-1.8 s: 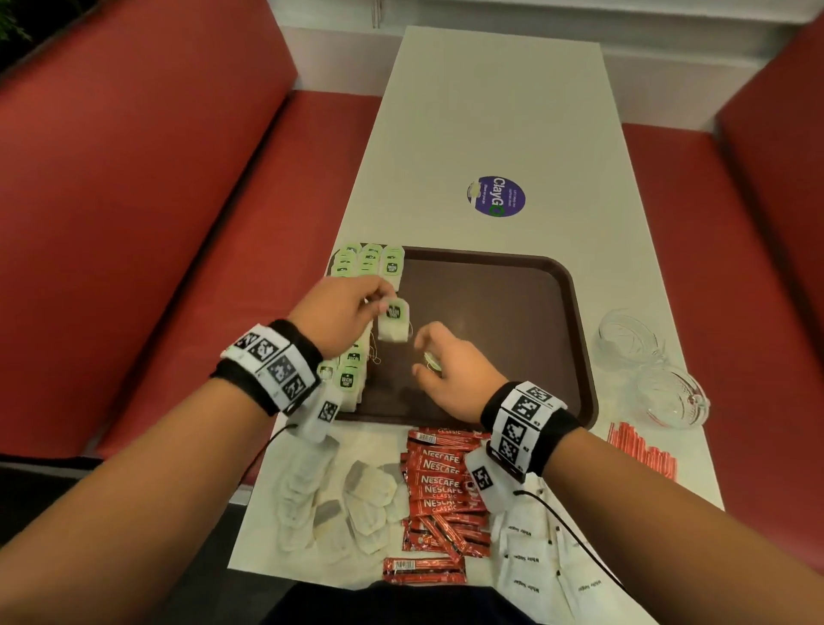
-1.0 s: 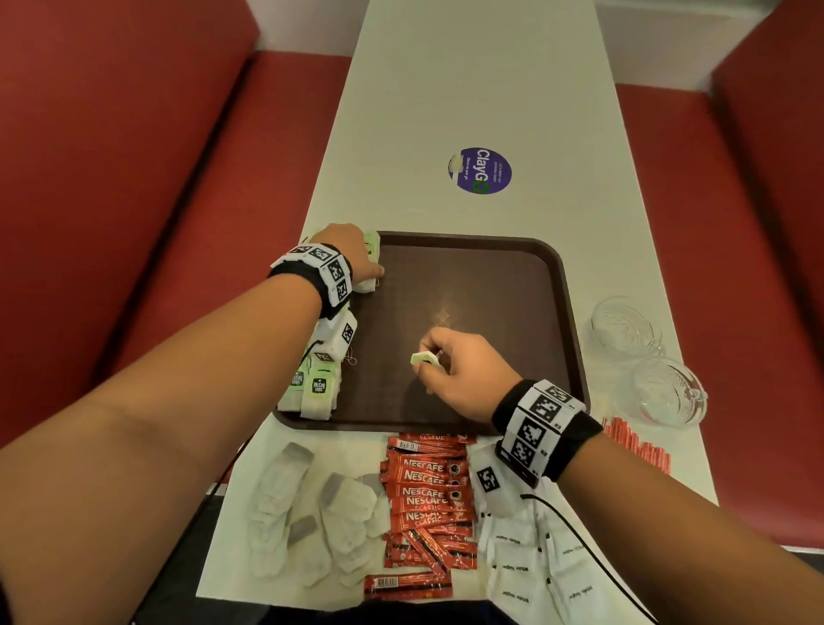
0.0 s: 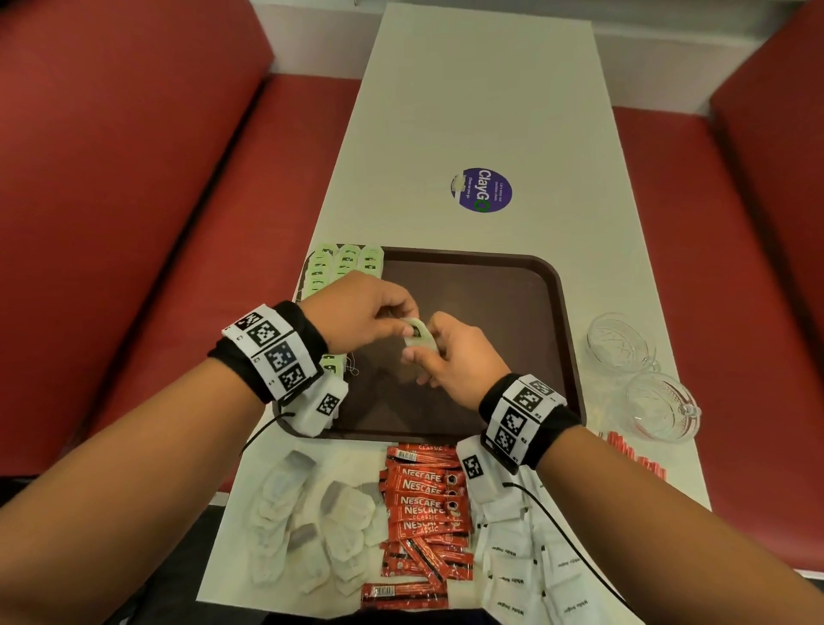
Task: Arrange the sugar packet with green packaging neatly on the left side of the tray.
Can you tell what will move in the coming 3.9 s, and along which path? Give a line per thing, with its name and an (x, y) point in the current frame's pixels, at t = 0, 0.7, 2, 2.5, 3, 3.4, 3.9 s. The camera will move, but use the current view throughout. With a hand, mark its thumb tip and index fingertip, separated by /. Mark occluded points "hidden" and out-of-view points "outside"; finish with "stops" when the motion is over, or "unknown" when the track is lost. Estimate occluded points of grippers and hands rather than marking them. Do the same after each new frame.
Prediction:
tea bag packet with green tag: (420, 338) (368, 297) (361, 304) (361, 304) (361, 304) (361, 304) hidden
tea bag packet with green tag: (294, 473) (294, 473) (295, 468) (298, 468) (315, 440) (350, 399) (364, 325)
tea bag packet with green tag: (348, 504) (348, 504) hidden hidden (346, 476) (370, 396) (409, 366)
left hand: (411, 331)/(414, 327) (373, 281)/(365, 267) (278, 510)/(292, 472) (288, 499)/(297, 475) (298, 448)/(308, 441) (341, 402)/(347, 402) (360, 314)/(359, 309)
right hand: (405, 348)/(420, 345) (427, 444)/(429, 438) (359, 527)/(325, 506) (350, 518)/(318, 503) (342, 488)/(353, 484) (355, 413)/(361, 393) (406, 374)/(407, 363)

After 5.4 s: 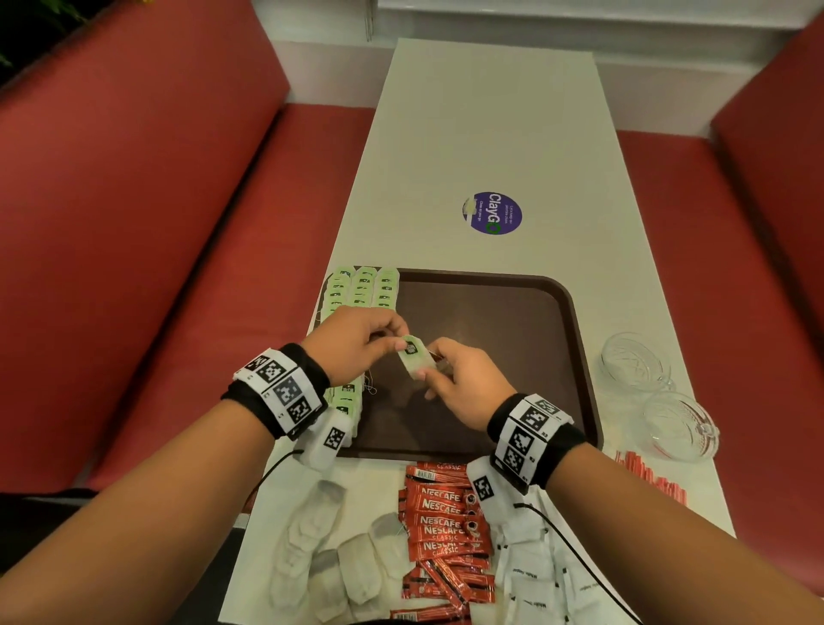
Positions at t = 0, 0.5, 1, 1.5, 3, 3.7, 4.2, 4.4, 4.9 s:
tea bag packet with green tag: (416, 357) (382, 332) (386, 342) (382, 333) (382, 333) (382, 333) (382, 333) hidden hidden
tea bag packet with green tag: (321, 506) (321, 506) (321, 506) (321, 506) (334, 474) (361, 439) (376, 367) (380, 349) (387, 352)
tea bag packet with green tag: (391, 541) (391, 541) (391, 541) hidden (368, 507) (391, 433) (415, 393) (423, 386) (429, 389)
left hand: (403, 343)/(404, 345) (381, 314)/(381, 311) (398, 322)/(381, 314) (342, 456)/(343, 452) (327, 473)/(335, 469) (355, 433)/(363, 430) (373, 356)/(375, 356) (381, 336)/(384, 332) (399, 335)/(379, 321)
right hand: (418, 370)/(420, 363) (442, 457)/(443, 447) (446, 457)/(447, 456) (376, 534)/(377, 524) (379, 511)/(374, 509) (377, 447)/(378, 430) (400, 399)/(408, 398) (427, 384)/(421, 393) (432, 398)/(420, 381)

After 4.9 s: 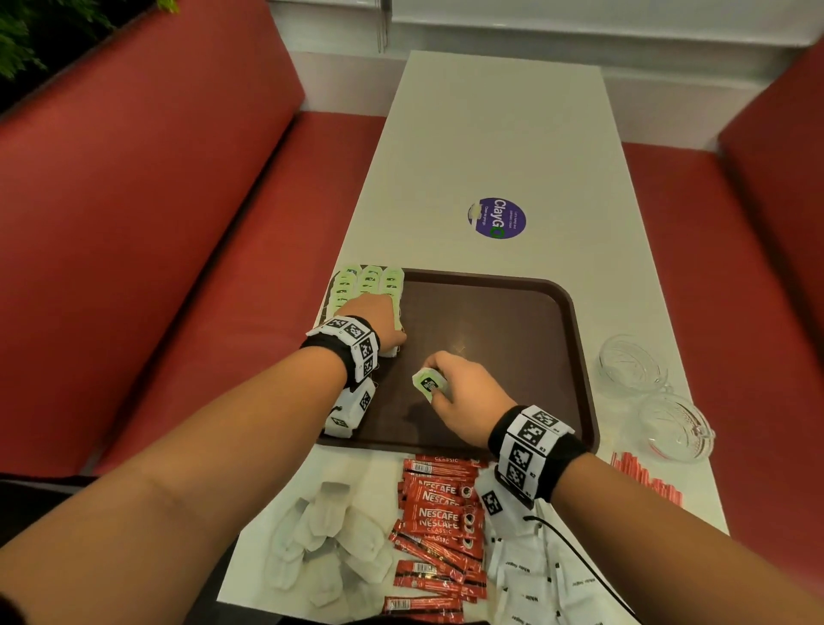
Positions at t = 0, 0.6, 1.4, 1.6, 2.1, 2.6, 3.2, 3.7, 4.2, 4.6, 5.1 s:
tea bag packet with green tag: (429, 383) (424, 370) (383, 350) (386, 356) (382, 355) (376, 355) (376, 355) (376, 355) hidden hidden hidden
tea bag packet with green tag: (330, 508) (330, 508) (330, 508) (330, 508) (330, 508) (327, 515) (334, 483) (377, 422) (381, 361) (387, 360) hidden
tea bag packet with green tag: (362, 532) (362, 532) (362, 532) (362, 532) (362, 532) (364, 524) (366, 515) (399, 432) (433, 406) (432, 400) (428, 386)
left hand: (402, 332)/(383, 318) (426, 371)/(419, 365) (382, 337)/(378, 324) (399, 332)/(381, 320) (396, 348)/(382, 346) (326, 548)/(329, 506) (332, 493)/(334, 478) (375, 429)/(380, 425) (376, 352)/(380, 337) (394, 372)/(393, 348) (426, 378)/(420, 379)
right hand: (431, 391)/(421, 374) (421, 371)/(433, 345) (439, 447)/(437, 442) (441, 446)/(438, 448) (416, 448)/(416, 437) (367, 567)/(349, 541) (363, 524)/(370, 516) (382, 443)/(388, 434) (426, 417)/(431, 406) (425, 407)/(427, 405) (415, 377)/(423, 381)

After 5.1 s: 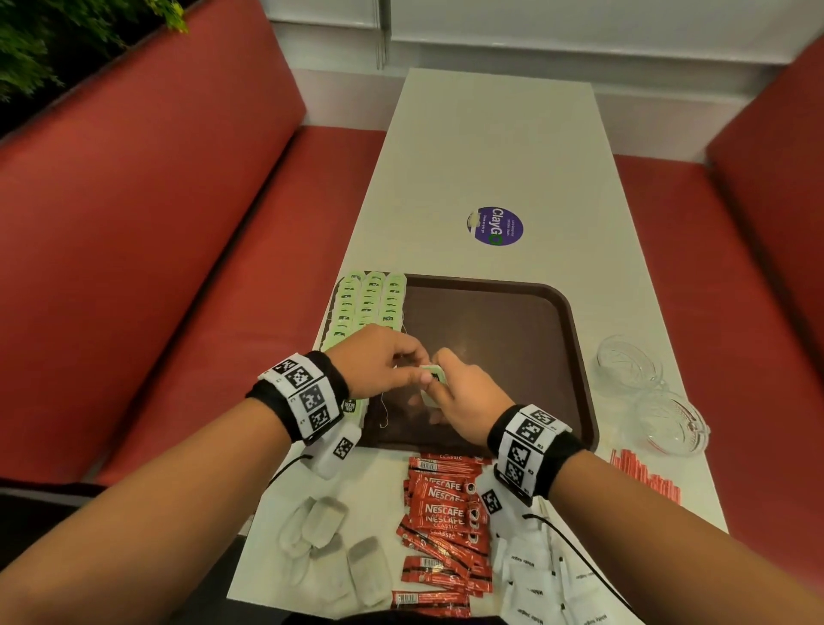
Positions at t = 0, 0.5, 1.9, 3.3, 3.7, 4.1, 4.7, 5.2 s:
tea bag packet with green tag: (433, 384) (394, 361) (380, 376) (380, 376) hidden hidden hidden hidden
tea bag packet with green tag: (323, 521) (323, 521) (327, 525) (360, 425) (384, 392) (390, 379) (394, 373) hidden
tea bag packet with green tag: (368, 571) (368, 571) hidden (387, 430) (414, 405) (435, 397) (431, 395) (425, 384)
left hand: (431, 376)/(425, 377) (392, 350)/(395, 348) (318, 524)/(326, 510) (358, 419)/(360, 419) (381, 372)/(381, 379) (392, 358)/(390, 352) (407, 380)/(383, 371) (429, 368)/(418, 373)
right hand: (420, 376)/(428, 379) (424, 409)/(430, 397) (361, 570)/(355, 569) (374, 435)/(386, 430) (395, 408)/(401, 398) (434, 408)/(433, 393) (424, 390)/(425, 387) (417, 381)/(423, 384)

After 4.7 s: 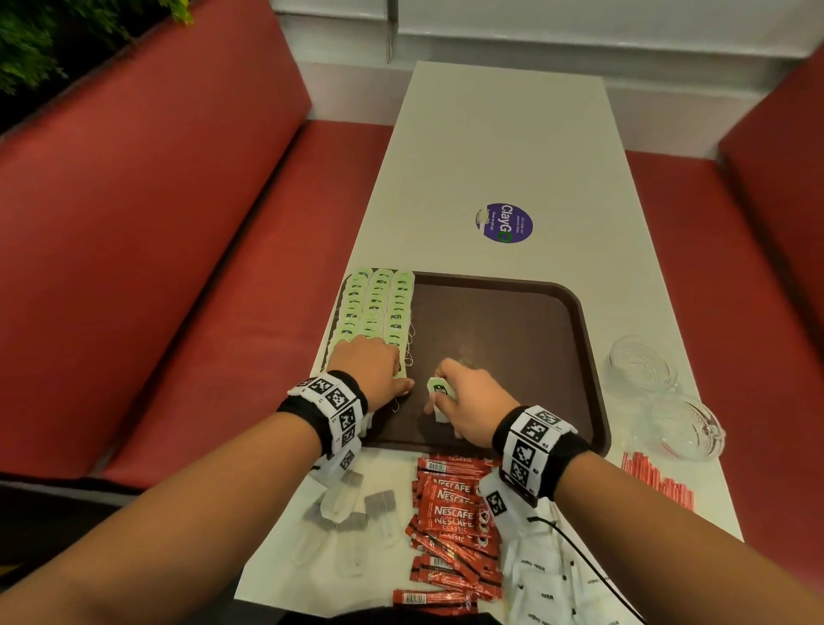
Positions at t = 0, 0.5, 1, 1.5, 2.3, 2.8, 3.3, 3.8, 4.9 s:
tea bag packet with green tag: (440, 396) (435, 384) (401, 385) (392, 402) (392, 390) (390, 390) (388, 391) (388, 391) hidden
tea bag packet with green tag: (341, 497) (341, 497) (341, 497) (341, 497) (341, 497) (341, 497) (341, 497) (341, 499) (386, 396)
tea bag packet with green tag: (382, 515) (382, 515) (382, 515) (382, 515) (382, 515) (382, 515) (382, 515) hidden (408, 436)
left hand: (415, 379)/(391, 370) (439, 368)/(428, 373) (399, 366)/(402, 372) (411, 374)/(385, 365) (381, 384)/(381, 367) (413, 393)/(390, 372) (375, 443)/(375, 433) (337, 521)/(344, 489) (384, 381)/(390, 373)
right hand: (434, 390)/(434, 387) (426, 381)/(432, 384) (430, 422)/(438, 405) (452, 442)/(449, 450) (451, 451)/(448, 447) (450, 453)/(449, 446) (401, 481)/(398, 466) (389, 541)/(378, 498) (424, 437)/(423, 437)

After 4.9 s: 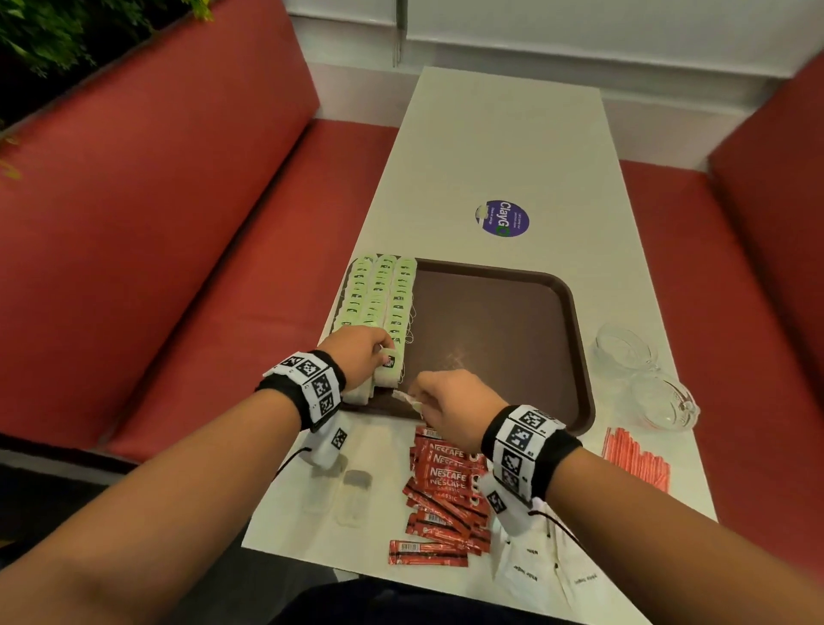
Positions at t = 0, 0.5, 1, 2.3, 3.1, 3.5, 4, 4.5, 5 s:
tea bag packet with green tag: (408, 401) (432, 396) (418, 375) (391, 379) (389, 381) (389, 381) (389, 381) (389, 381) hidden
tea bag packet with green tag: (322, 485) (322, 485) (322, 485) (322, 485) (331, 475) (335, 470) (360, 463) (387, 456) (449, 420)
tea bag packet with green tag: (352, 497) (352, 497) (352, 497) (352, 497) (368, 475) (377, 463) (396, 452) (415, 441) (468, 407)
left hand: (386, 354)/(391, 348) (390, 382)/(396, 363) (425, 371)/(417, 366) (387, 395)/(389, 376) (329, 475)/(332, 465) (327, 467)/(335, 459) (349, 478)/(351, 462) (377, 455)/(370, 443) (441, 398)/(439, 404)
right hand: (423, 402)/(422, 403) (439, 378)/(426, 381) (422, 358)/(426, 341) (430, 413)/(427, 397) (356, 479)/(357, 474) (394, 444)/(360, 437) (387, 456)/(383, 436) (411, 457)/(394, 426) (441, 416)/(446, 412)

